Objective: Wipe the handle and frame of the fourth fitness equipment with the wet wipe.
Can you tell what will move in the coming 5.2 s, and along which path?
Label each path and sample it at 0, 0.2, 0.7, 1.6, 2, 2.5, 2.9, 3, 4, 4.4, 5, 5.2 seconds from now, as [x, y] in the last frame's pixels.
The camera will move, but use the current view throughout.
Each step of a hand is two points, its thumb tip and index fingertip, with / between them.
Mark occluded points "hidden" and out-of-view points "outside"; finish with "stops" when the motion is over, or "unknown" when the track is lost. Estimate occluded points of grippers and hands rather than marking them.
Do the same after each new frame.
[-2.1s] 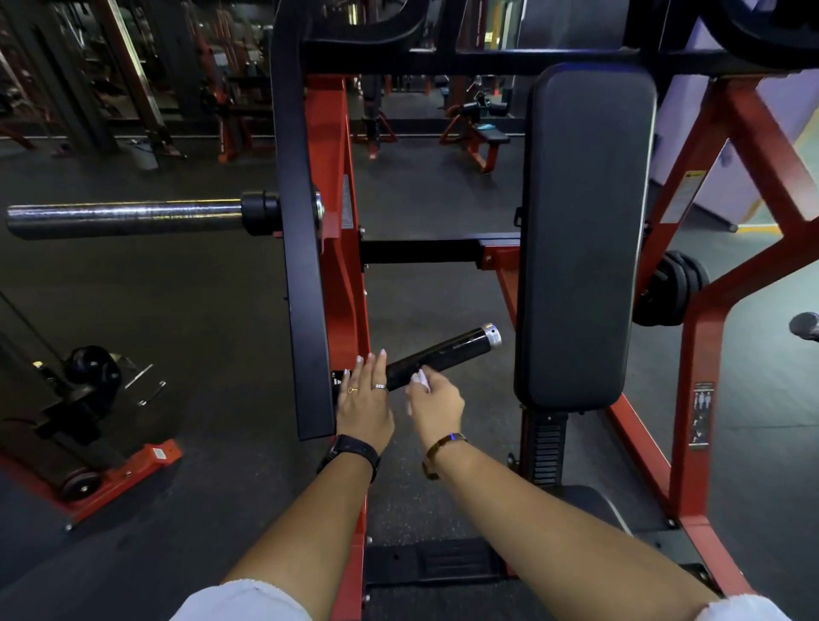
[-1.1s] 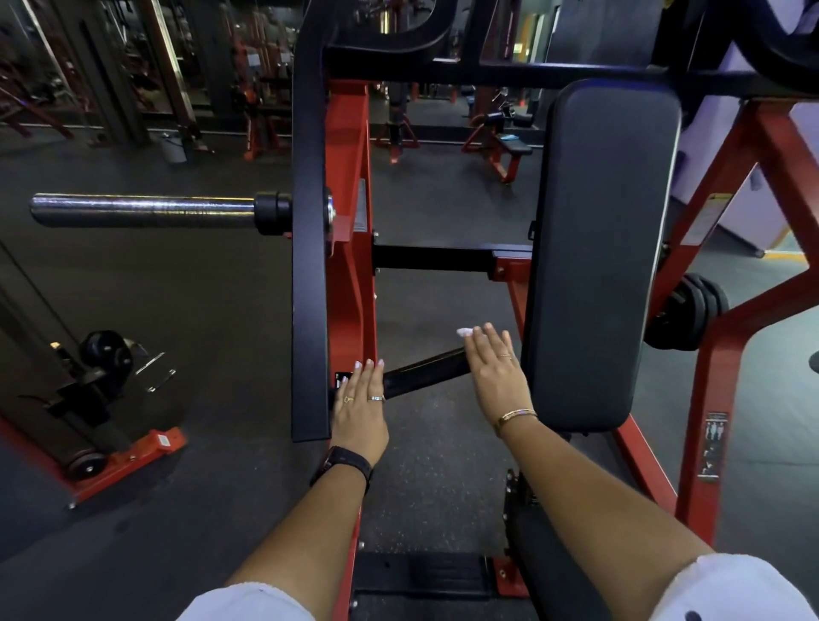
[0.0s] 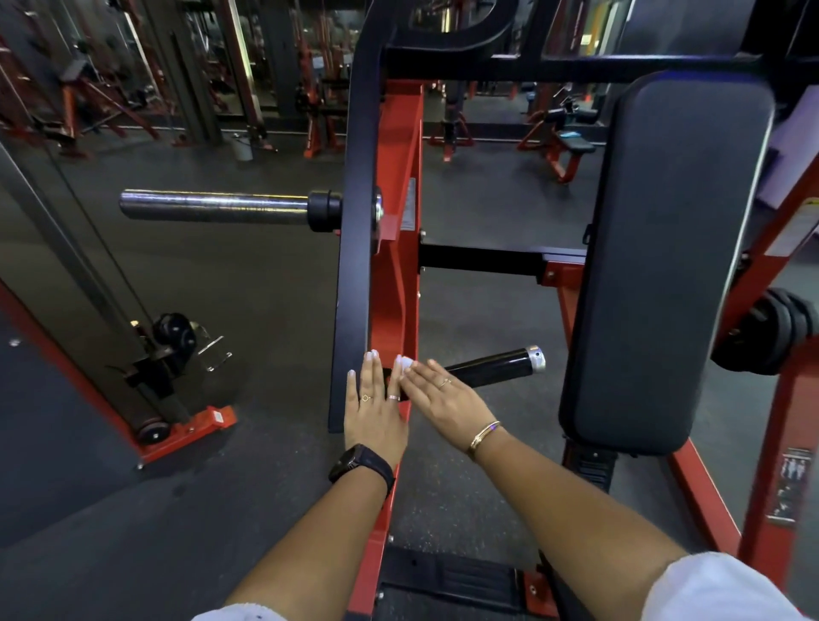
white wet wipe: [407, 365] [452, 356] [452, 358] [453, 361] [528, 345] [523, 342] [542, 355] [539, 374] [463, 361] [484, 367] [582, 359] [617, 364]
left hand: [405, 401]/[398, 351] [438, 422]/[431, 361] [420, 414]/[411, 362] [446, 421]/[427, 363] [505, 414]/[488, 355] [506, 410]/[493, 350] [484, 417]/[482, 356] [467, 423]/[467, 362] [437, 421]/[428, 366] [456, 423]/[444, 364] [587, 358]/[575, 336] [596, 355]/[594, 345]
right hand: [432, 393]/[415, 376] [474, 380]/[459, 364] [434, 364]/[431, 368] [473, 402]/[451, 377] [551, 386]/[525, 353] [521, 399]/[515, 354] [547, 378]/[537, 351] [524, 394]/[512, 382] [459, 395]/[444, 374] [519, 378]/[493, 359] [605, 356]/[587, 340] [628, 345]/[625, 337]

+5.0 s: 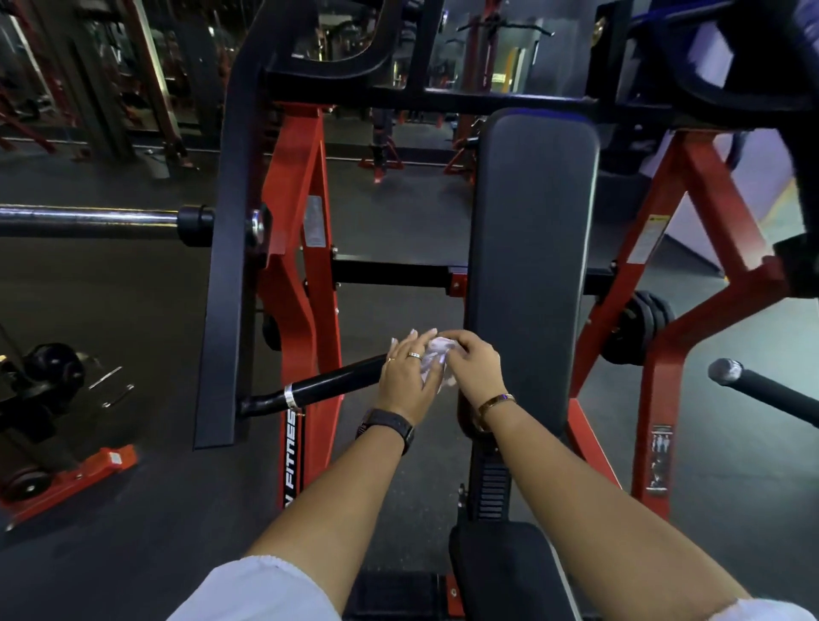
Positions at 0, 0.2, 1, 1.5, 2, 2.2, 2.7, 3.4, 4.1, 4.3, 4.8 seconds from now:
white wet wipe: [438, 355] [467, 357] [543, 377] [624, 412] [763, 434] outside outside [751, 370] [779, 398] [738, 378] [783, 393]
left hand: [439, 353]/[434, 334] [449, 350]/[450, 341] [529, 362]/[523, 360] [605, 392]/[604, 382] [747, 414]/[743, 413] [812, 427]/[807, 428] [813, 406]/[809, 408] [750, 371]/[744, 352] [740, 399]/[746, 361] [744, 395]/[743, 359] [723, 415]/[746, 364]
right hand: [457, 351]/[442, 337] [473, 339]/[473, 333] [548, 391]/[542, 390] [622, 412]/[623, 418] [767, 437]/[762, 436] outside outside [762, 382]/[751, 363] [807, 415]/[792, 384] [750, 398]/[754, 365] [805, 415]/[788, 381]

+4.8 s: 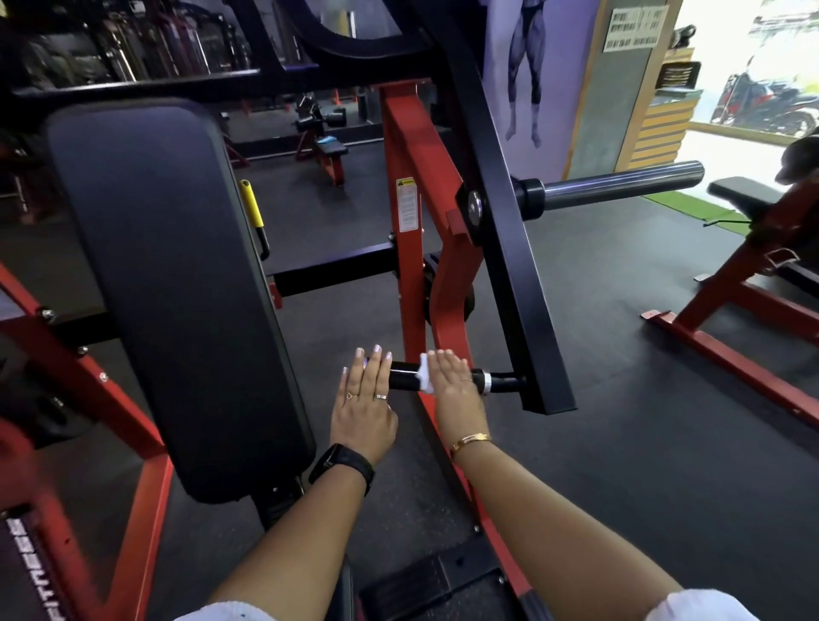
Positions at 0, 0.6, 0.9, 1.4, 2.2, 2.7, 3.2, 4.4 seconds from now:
white wet wipe: [426, 373] [434, 373] [463, 372] [396, 365] [473, 375] [405, 354] [373, 362] [372, 373]
left hand: [379, 415]/[381, 355] [386, 417]/[378, 356] [385, 412]/[382, 355] [359, 410]/[360, 356] [367, 418]/[362, 354] [365, 416]/[360, 354] [340, 374]/[324, 351] [368, 400]/[352, 349]
right hand: [445, 391]/[430, 357] [461, 398]/[442, 361] [488, 397]/[471, 359] [404, 402]/[378, 382] [501, 401]/[472, 371] [402, 388]/[381, 355] [382, 365]/[378, 358] [399, 380]/[384, 360]

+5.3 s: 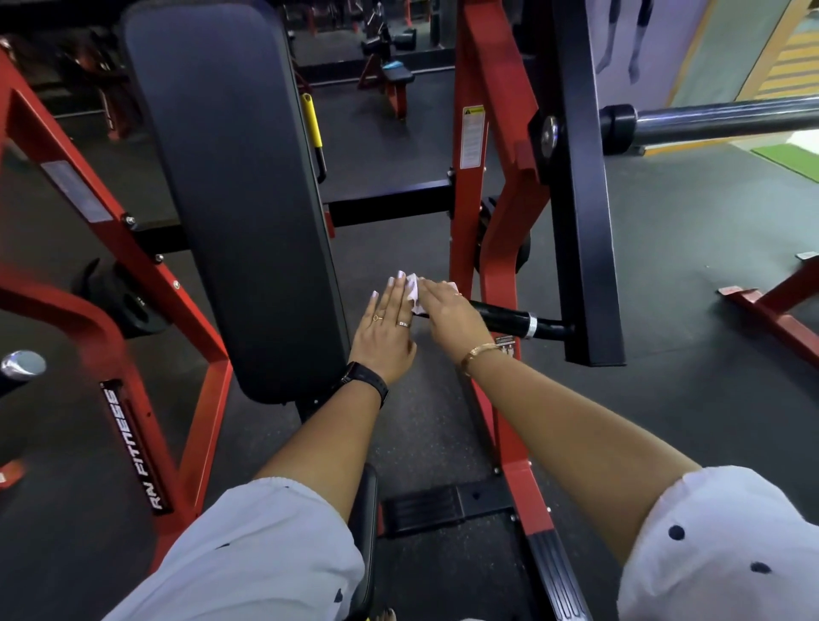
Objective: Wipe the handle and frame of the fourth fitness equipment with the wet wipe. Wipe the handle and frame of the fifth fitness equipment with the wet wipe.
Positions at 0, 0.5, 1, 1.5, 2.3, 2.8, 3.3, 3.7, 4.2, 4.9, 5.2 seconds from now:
white wet wipe: [415, 293] [446, 301] [482, 320] [438, 300] [521, 306] [506, 343] [442, 335] [484, 317] [567, 296] [677, 390] outside
left hand: [403, 334]/[405, 278] [393, 335]/[400, 282] [402, 348]/[403, 284] [408, 341]/[418, 279] [413, 343]/[426, 286] [412, 340]/[428, 285] [419, 334]/[432, 288] [446, 301]/[444, 274] [546, 287]/[551, 281] [642, 375]/[668, 379] [799, 451]/outside
right hand: [435, 312]/[418, 287] [470, 334]/[451, 326] [508, 338]/[499, 341] [470, 327]/[439, 300] [538, 336]/[515, 309] [503, 349]/[513, 336] [452, 336]/[451, 329] [492, 300]/[484, 301] [563, 303]/[566, 284] [726, 406]/[717, 401] outside

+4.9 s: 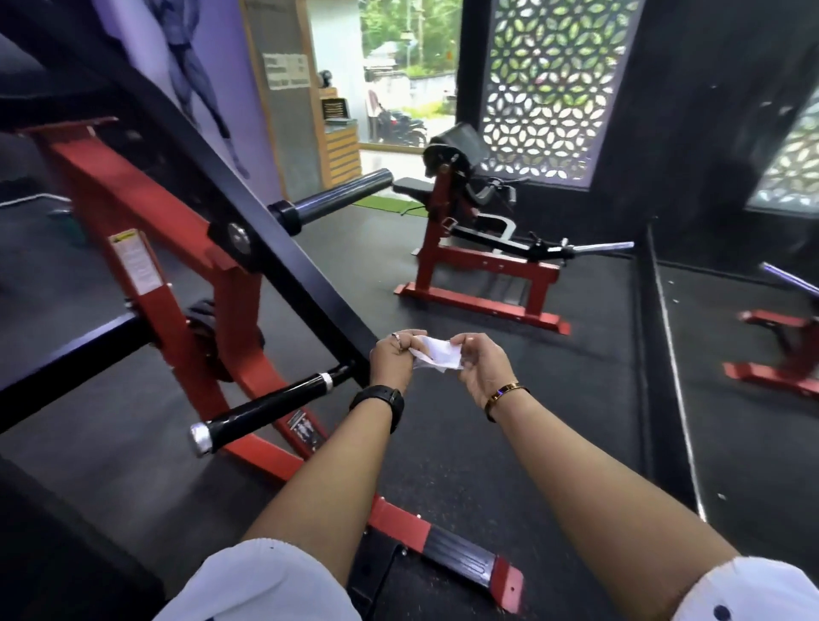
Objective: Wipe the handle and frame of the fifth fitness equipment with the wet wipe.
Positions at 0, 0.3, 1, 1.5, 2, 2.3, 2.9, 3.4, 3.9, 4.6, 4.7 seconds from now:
white wet wipe: [438, 353] [516, 354] [669, 295] [686, 261] [655, 207] [659, 191] [666, 165] [641, 148] [594, 144] [566, 148] [565, 152]
left hand: [417, 359]/[430, 351] [495, 345]/[509, 335] [657, 290]/[657, 286] [672, 253]/[669, 254] [647, 200]/[645, 202] [651, 187]/[649, 188] [659, 163]/[659, 162] [635, 146]/[635, 145] [587, 143]/[587, 142] [562, 150]/[562, 148] [560, 154]/[560, 152]
right hand: [461, 345]/[457, 345] [519, 359]/[533, 342] [674, 294]/[685, 289] [693, 261]/[696, 259] [659, 206]/[660, 207] [662, 191]/[665, 190] [668, 167]/[671, 164] [645, 143]/[647, 144] [594, 144]/[598, 141] [567, 144]/[567, 143] [566, 148]/[565, 146]

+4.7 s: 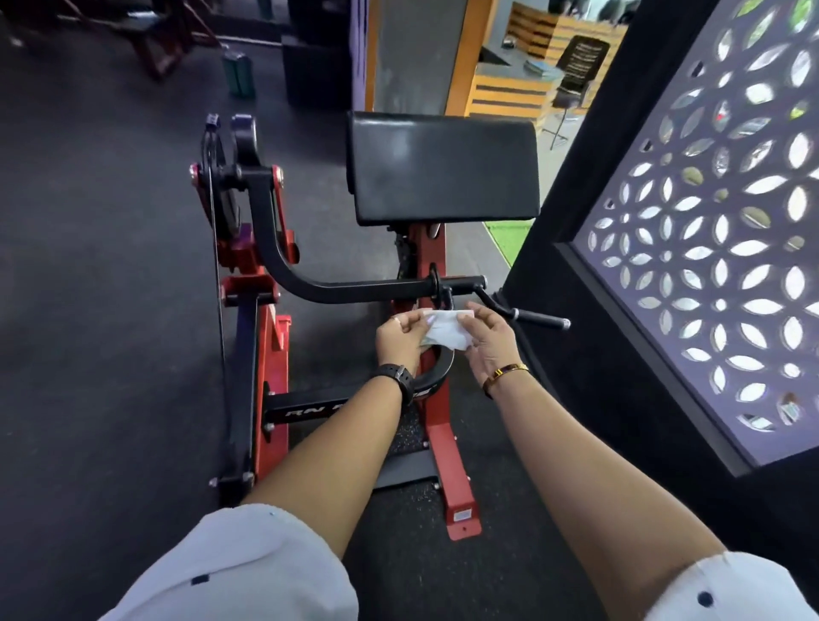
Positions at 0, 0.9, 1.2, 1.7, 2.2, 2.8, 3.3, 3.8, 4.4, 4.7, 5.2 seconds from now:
white wet wipe: [447, 329] [416, 299] [406, 324] [397, 321] [406, 324] [423, 321] [416, 321] [430, 311] [441, 314] [430, 318] [378, 330]
left hand: [431, 322]/[430, 316] [405, 298]/[403, 294] [388, 322]/[385, 317] [390, 351]/[378, 331] [386, 361]/[382, 336] [389, 364]/[385, 334] [388, 358]/[384, 337] [385, 361]/[381, 335] [383, 360]/[382, 335] [388, 360]/[384, 333] [352, 340]/[367, 335]
right hand: [458, 319]/[464, 310] [415, 296]/[417, 293] [403, 323]/[411, 316] [409, 335]/[399, 319] [423, 336]/[411, 322] [415, 334]/[408, 317] [411, 339]/[405, 322] [436, 330]/[428, 312] [448, 338]/[441, 317] [423, 329]/[416, 316] [378, 342]/[376, 346]

